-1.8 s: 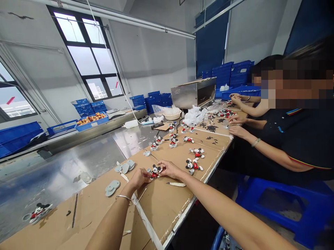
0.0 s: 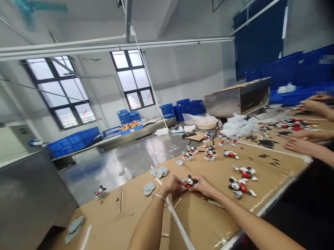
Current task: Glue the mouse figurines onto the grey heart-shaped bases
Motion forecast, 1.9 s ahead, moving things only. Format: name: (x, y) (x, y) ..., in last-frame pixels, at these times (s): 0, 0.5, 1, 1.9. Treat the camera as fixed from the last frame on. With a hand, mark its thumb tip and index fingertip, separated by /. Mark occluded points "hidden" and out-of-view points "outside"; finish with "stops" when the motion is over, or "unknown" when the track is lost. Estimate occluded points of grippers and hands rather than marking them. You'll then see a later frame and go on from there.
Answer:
red and black mouse figurine: (188, 183) (192, 200) (195, 203) (199, 205)
grey heart-shaped base: (149, 189) (150, 187) (144, 178) outside
left hand: (183, 184)/(181, 184) (151, 188)/(150, 183) (148, 176)/(146, 174) outside
right hand: (185, 185)/(188, 185) (188, 206)/(189, 204) (191, 209)/(194, 204) (192, 210)/(195, 198)

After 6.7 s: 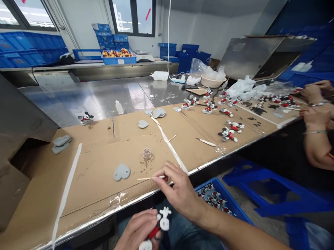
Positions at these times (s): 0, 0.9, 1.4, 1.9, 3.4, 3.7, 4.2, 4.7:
wooden cotton swab: (150, 178) (156, 148) (156, 149) (150, 167) (155, 148) (154, 152) (143, 191) (142, 194)
right hand: (154, 175)/(155, 183) (159, 146)/(159, 151) (158, 147)/(158, 153) (153, 162)/(156, 168) (159, 147)/(158, 153) (154, 150)/(157, 156) (144, 187)/(147, 194) (143, 190)/(145, 199)

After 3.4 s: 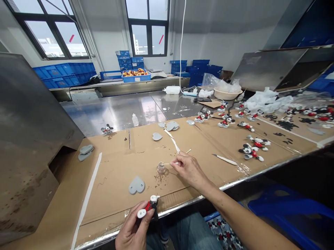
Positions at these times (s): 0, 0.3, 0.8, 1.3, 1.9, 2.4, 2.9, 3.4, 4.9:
red and black mouse figurine: (149, 207) (152, 205) (154, 209) (154, 211) (153, 213) (151, 213) (150, 210) (150, 208) (146, 207)
wooden cotton swab: (171, 163) (170, 167) (160, 209) (160, 213) (160, 220) (167, 168) (170, 165) (160, 203) (164, 187)
left hand: (152, 208)/(146, 202) (153, 207)/(148, 199) (156, 213)/(152, 203) (156, 216)/(153, 207) (155, 217)/(151, 208) (155, 214)/(147, 207) (154, 211)/(146, 204) (154, 211)/(147, 204) (149, 208)/(142, 202)
right hand: (174, 162)/(174, 168) (170, 166)/(173, 172) (162, 205)/(165, 214) (161, 208)/(163, 219) (160, 214)/(163, 227) (170, 168)/(170, 174) (173, 164)/(173, 170) (163, 197)/(164, 208) (167, 182)/(168, 191)

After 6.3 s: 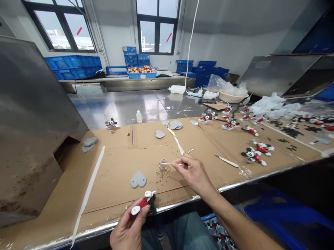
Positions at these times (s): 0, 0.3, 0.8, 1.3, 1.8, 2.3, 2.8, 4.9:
wooden cotton swab: (172, 164) (174, 160) (168, 184) (167, 194) (169, 189) (174, 161) (170, 175) (171, 166)
right hand: (174, 163)/(173, 169) (177, 161)/(177, 167) (170, 179)/(172, 186) (170, 191)/(171, 199) (172, 183)/(173, 192) (176, 161)/(176, 167) (172, 172)/(173, 178) (171, 165)/(173, 172)

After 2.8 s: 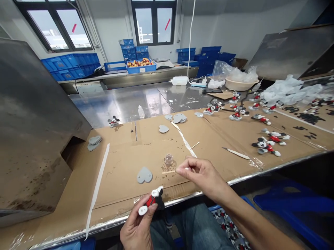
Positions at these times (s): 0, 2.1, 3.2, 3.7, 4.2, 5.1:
red and black mouse figurine: (151, 201) hidden (137, 212) (137, 212) (137, 211) (135, 213)
wooden cotton swab: (175, 171) (176, 161) (170, 165) (178, 159) (160, 172) (146, 176)
right hand: (177, 167)/(179, 173) (176, 160)/(178, 167) (172, 164)/(172, 170) (180, 158)/(180, 164) (162, 170)/(163, 178) (148, 175)/(148, 181)

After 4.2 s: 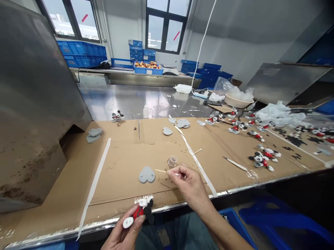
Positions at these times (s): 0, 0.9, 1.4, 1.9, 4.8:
wooden cotton swab: (167, 172) (151, 176) (184, 160) (164, 176) (185, 162)
right hand: (169, 171)/(170, 179) (154, 174)/(153, 181) (187, 160)/(186, 166) (168, 174)/(166, 182) (188, 160)/(187, 165)

